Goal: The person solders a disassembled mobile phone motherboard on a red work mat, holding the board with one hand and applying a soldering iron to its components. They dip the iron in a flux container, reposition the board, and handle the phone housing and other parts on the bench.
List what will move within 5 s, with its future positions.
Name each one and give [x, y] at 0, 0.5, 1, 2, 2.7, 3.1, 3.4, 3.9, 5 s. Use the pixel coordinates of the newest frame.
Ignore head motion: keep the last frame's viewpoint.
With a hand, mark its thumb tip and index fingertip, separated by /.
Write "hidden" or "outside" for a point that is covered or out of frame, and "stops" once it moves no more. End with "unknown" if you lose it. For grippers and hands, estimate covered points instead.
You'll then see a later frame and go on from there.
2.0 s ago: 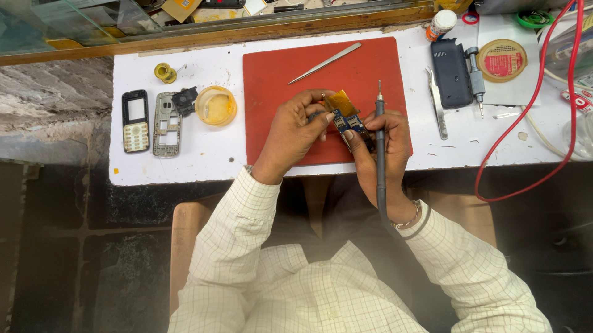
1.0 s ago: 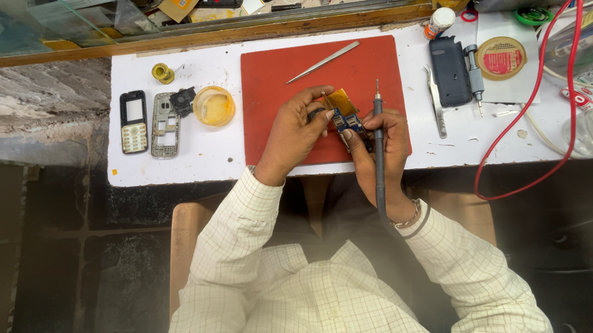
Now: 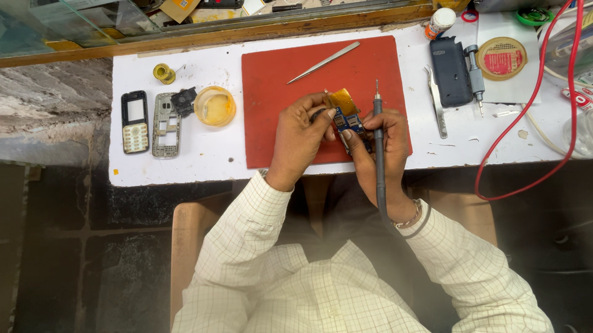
blue phone circuit board with yellow tape: [349, 121] [350, 122] [345, 123] [335, 120] stops
dark grey soldering iron: [380, 153] [381, 155] [399, 152] [371, 155] [372, 154] [375, 153] stops
left hand: [333, 110]/[334, 95] [334, 111]/[337, 97] [333, 103]/[338, 92] [322, 102]/[324, 92] stops
right hand: [346, 131]/[368, 123] [347, 133]/[370, 123] [380, 126]/[382, 118] [347, 137]/[351, 125] stops

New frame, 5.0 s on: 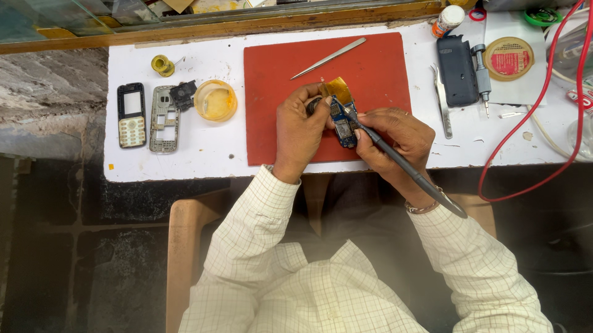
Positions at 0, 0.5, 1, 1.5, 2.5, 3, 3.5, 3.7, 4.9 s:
dark grey soldering iron: [388, 151] [389, 150] [390, 150] [390, 151] [400, 153] [391, 152] [389, 153] [389, 153] [398, 153]

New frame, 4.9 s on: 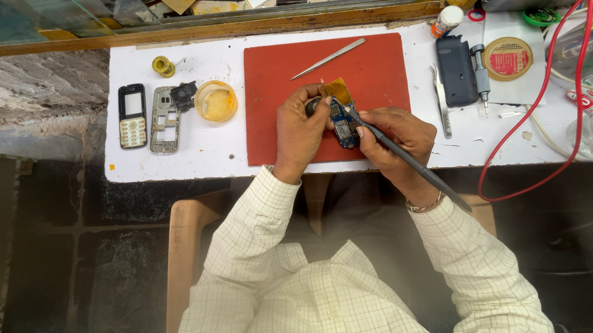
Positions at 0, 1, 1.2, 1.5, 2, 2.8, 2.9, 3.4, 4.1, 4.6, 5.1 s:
blue phone circuit board with yellow tape: [344, 115] [344, 115] [344, 115] [344, 115] [344, 115] [344, 116] [344, 116] [344, 116] [346, 111] [340, 126] [347, 134]
dark grey soldering iron: [397, 151] [392, 150] [391, 150] [389, 150] [391, 151] [388, 150] [388, 150] [389, 150] [412, 147] [516, 205] hidden
left hand: [329, 97]/[332, 89] [329, 97]/[331, 89] [330, 98]/[331, 89] [329, 97]/[331, 89] [330, 96]/[332, 88] [330, 97]/[332, 88] [330, 97]/[332, 88] [330, 98]/[332, 87] [331, 92]/[333, 81] [322, 99]/[333, 85] [329, 109]/[337, 96]
right hand: [361, 128]/[363, 113] [361, 129]/[364, 114] [360, 130]/[363, 114] [358, 130]/[361, 113] [360, 130]/[365, 115] [359, 130]/[363, 117] [359, 130]/[363, 117] [359, 131]/[362, 118] [382, 118]/[385, 105] [489, 169]/[497, 159] outside

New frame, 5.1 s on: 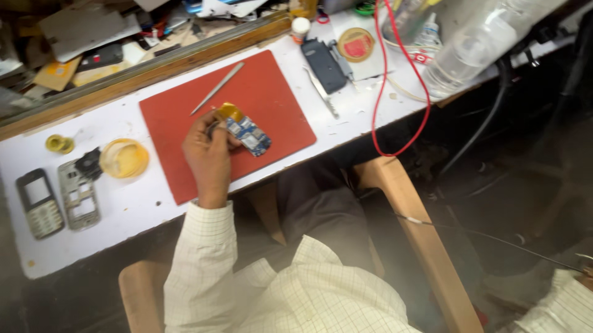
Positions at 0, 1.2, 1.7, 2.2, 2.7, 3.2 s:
blue phone circuit board with yellow tape: [245, 130] [251, 125] [267, 122] stops
left hand: [222, 116]/[225, 104] [231, 108]/[232, 97] [247, 102]/[249, 92] stops
right hand: [587, 163]/[583, 161] outside [577, 182]/[567, 180] [439, 199]/[426, 202] [412, 171]/[413, 175] [417, 181]/[420, 186]

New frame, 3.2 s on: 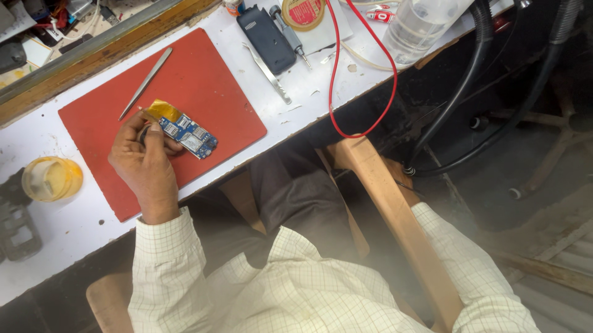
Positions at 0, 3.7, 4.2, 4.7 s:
blue phone circuit board with yellow tape: [184, 130] [150, 154] [120, 164] [134, 165]
left hand: [153, 118]/[155, 105] [119, 144]/[93, 126] [103, 174]/[69, 154] [126, 189]/[101, 165]

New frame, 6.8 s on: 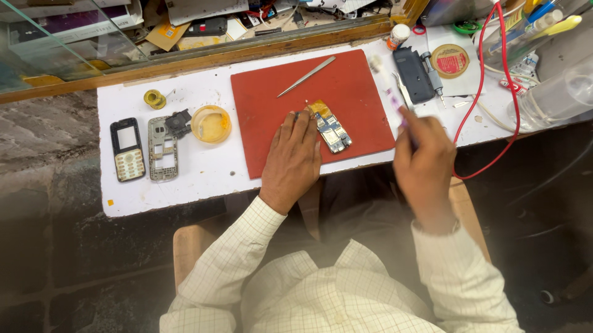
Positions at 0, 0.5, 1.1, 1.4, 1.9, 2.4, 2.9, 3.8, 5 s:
blue phone circuit board with yellow tape: [331, 127] [338, 124] stops
purple and white toothbrush: [396, 104] [397, 82] [404, 83] stops
small black plastic phone part: [179, 123] [179, 123] [179, 123] [188, 121] [188, 118] [268, 119] [300, 125] [306, 131] [307, 134]
grey phone inner frame: [163, 149] [163, 149] [168, 147] [171, 145] [176, 143] stops
left hand: [317, 143]/[311, 115] [323, 142]/[314, 114] [200, 117]/[186, 95] [210, 129]/[185, 95] [209, 122]/[187, 90] [285, 128]/[265, 101] [309, 129]/[298, 105] [315, 135]/[305, 115] [317, 137]/[307, 116]
right hand: [402, 129]/[399, 109] [395, 93]/[399, 77] [405, 100]/[411, 91] [406, 102]/[411, 94] [404, 106]/[406, 96] [340, 138]/[353, 103] [355, 130]/[346, 100] [335, 145]/[333, 133] [350, 119]/[347, 112]

